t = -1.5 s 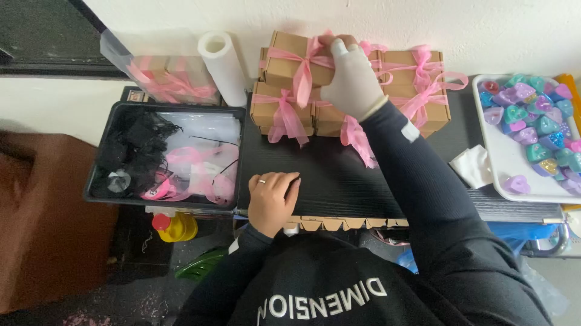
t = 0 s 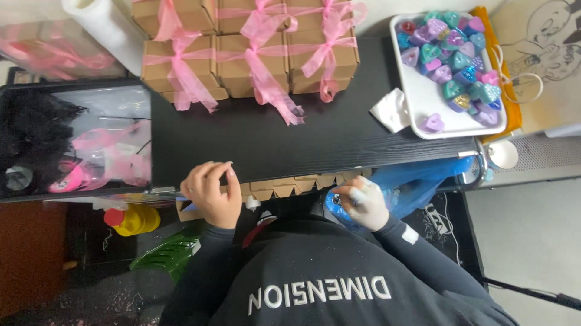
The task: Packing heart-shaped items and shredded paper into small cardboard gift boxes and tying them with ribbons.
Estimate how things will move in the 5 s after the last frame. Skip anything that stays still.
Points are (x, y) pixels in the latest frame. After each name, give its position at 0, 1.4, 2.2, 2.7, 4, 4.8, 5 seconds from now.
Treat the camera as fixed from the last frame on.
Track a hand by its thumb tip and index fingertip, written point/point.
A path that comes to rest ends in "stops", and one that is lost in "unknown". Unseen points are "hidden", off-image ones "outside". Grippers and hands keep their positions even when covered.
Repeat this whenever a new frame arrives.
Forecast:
open cardboard box: hidden hidden (328, 175) (288, 157) (285, 121) stops
blue plastic bag: (404, 186) (404, 186) (404, 186) (404, 186) (387, 184) (378, 183) (378, 182)
left hand: (230, 169)/(228, 164) (246, 137)/(238, 123) (241, 190)/(261, 170) (249, 147)/(249, 137) (340, 196)/(335, 192) (323, 182)/(324, 184) (322, 182)/(322, 185)
right hand: (346, 191)/(338, 187) (358, 177)/(354, 166) (380, 212)/(350, 159) (337, 202)/(336, 169) (335, 184)/(334, 189) (324, 205)/(322, 192) (328, 196)/(327, 192)

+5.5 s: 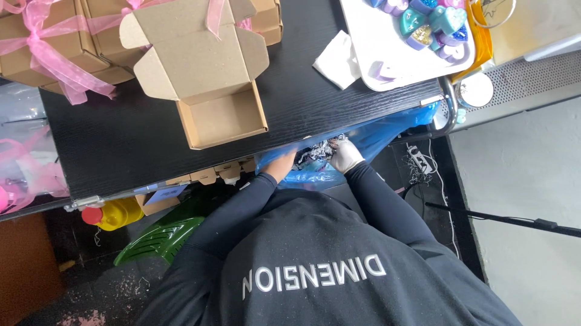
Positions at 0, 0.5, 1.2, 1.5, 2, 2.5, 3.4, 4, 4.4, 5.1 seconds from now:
bunch of black and white shredded paper: (318, 151) (310, 156) (338, 150) (354, 176) (298, 189) (206, 187) (200, 165) (223, 143) (220, 117) (209, 118)
blue plastic bag: (345, 147) (351, 143) (345, 143) (343, 150) (367, 151) stops
left hand: (295, 150)/(293, 147) (300, 159)/(293, 154) (306, 157)/(296, 139) (304, 146)/(303, 146) (292, 146)/(327, 164) (166, 148)/(192, 166) (143, 130)/(201, 98) (197, 124)/(227, 116) (238, 128)/(220, 84) (221, 159)/(208, 130)
right hand: (329, 138)/(322, 130) (306, 152)/(299, 145) (341, 143)/(337, 139) (367, 153)/(359, 164) (296, 189)/(302, 167) (223, 213)/(219, 188) (207, 214)/(185, 188) (225, 148)/(210, 119) (252, 156)/(256, 127) (229, 164)/(223, 128)

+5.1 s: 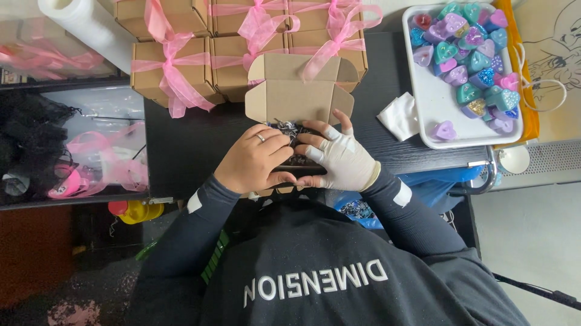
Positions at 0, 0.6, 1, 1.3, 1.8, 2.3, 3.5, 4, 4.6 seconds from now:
bunch of black and white shredded paper: (290, 140) (301, 148) (299, 148) (304, 147) (301, 149) (301, 150) (298, 148) (305, 132) (305, 132)
left hand: (299, 180)/(288, 151) (292, 183)/(284, 159) (296, 185)/(281, 167) (292, 182)/(288, 155) (293, 181)/(284, 153) (293, 189)/(286, 171) (289, 180)/(287, 168) (281, 161)/(264, 146) (288, 169)/(271, 134)
right hand: (298, 184)/(298, 151) (317, 180)/(326, 155) (308, 185)/(313, 150) (320, 179)/(327, 152) (312, 181)/(320, 160) (311, 186)/(325, 164) (298, 185)/(308, 150) (370, 131)/(375, 112) (372, 131)/(366, 120)

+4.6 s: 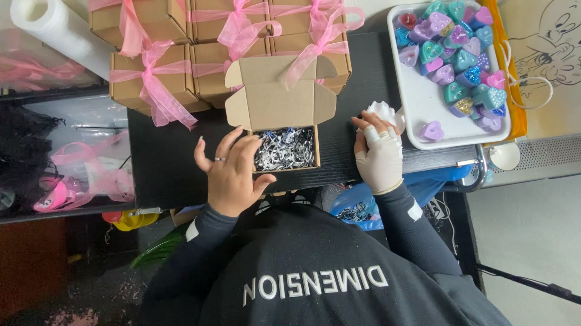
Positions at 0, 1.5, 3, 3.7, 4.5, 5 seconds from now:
teal glitter heart: (489, 97) (498, 99) (342, 145) (342, 145) (342, 145) (346, 174)
blue and purple glitter heart: (489, 120) hidden (502, 112) (380, 147) (363, 145) (363, 145)
white wipe: (385, 116) hidden hidden hidden (399, 166) (368, 166)
left hand: (277, 175)/(260, 140) (300, 171)/(296, 160) (297, 169)/(294, 157) (298, 172)/(291, 154) (343, 156)/(329, 131) (345, 186)/(349, 158)
right hand: (361, 133)/(356, 121) (483, 102)/(525, 97) (482, 110)/(514, 109) (365, 158)/(385, 139) (387, 172)/(415, 138) (362, 172)/(362, 155)

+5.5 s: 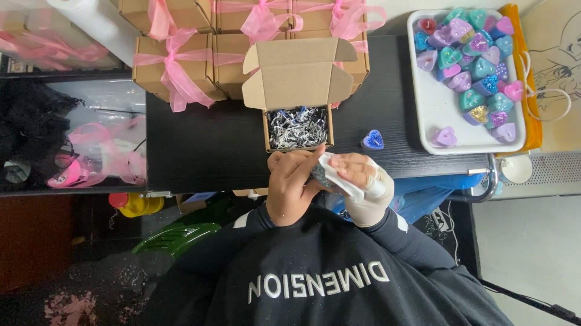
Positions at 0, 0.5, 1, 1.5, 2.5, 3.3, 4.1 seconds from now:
teal glitter heart: (323, 174) (311, 175) (335, 184) (320, 186) (249, 150) stops
blue and purple glitter heart: (372, 140) (372, 140) (372, 140) (372, 140) (370, 142) (313, 189) (316, 186)
white wipe: (340, 177) (352, 160) (330, 175) (337, 202) (387, 152) (349, 171) (341, 180)
left hand: (335, 186)/(322, 146) (321, 188)/(312, 153) (342, 209)/(344, 170) (329, 207)/(329, 170) (261, 161)/(243, 141) (308, 200)/(310, 179) (317, 200)/(314, 155)
right hand: (327, 180)/(336, 172) (350, 166)/(361, 138) (341, 192)/(322, 151) (331, 192)/(326, 198) (364, 157)/(372, 129) (333, 202)/(338, 161) (324, 186)/(332, 174)

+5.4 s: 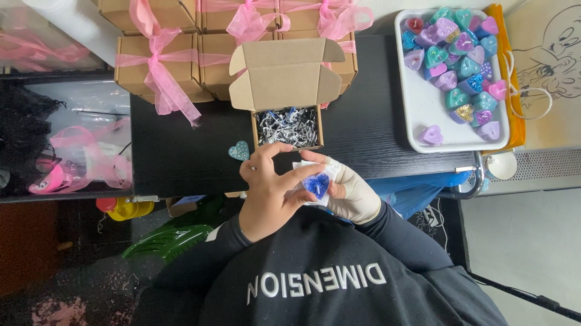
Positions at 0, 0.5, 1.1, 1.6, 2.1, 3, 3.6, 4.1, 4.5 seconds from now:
blue and purple glitter heart: (316, 186) (314, 196) (268, 177) (231, 167) (233, 157) stops
white wipe: (320, 172) (325, 212) (355, 148) (369, 132) (391, 110) stops
black mesh pouch: hidden hidden hidden hidden hidden (24, 117) (36, 132) (49, 114) (50, 107)
left hand: (317, 197)/(316, 166) (314, 210)/(319, 180) (286, 195)/(272, 163) (245, 172)/(222, 153) (246, 167)/(220, 146) (69, 147)/(56, 144) (34, 138)/(20, 126) (67, 130)/(54, 112) (64, 118)/(55, 116)
right hand: (331, 185)/(305, 153) (329, 198)/(292, 175) (355, 160)/(364, 139) (344, 154)/(361, 131) (357, 141)/(392, 117) (355, 130)/(357, 122) stops

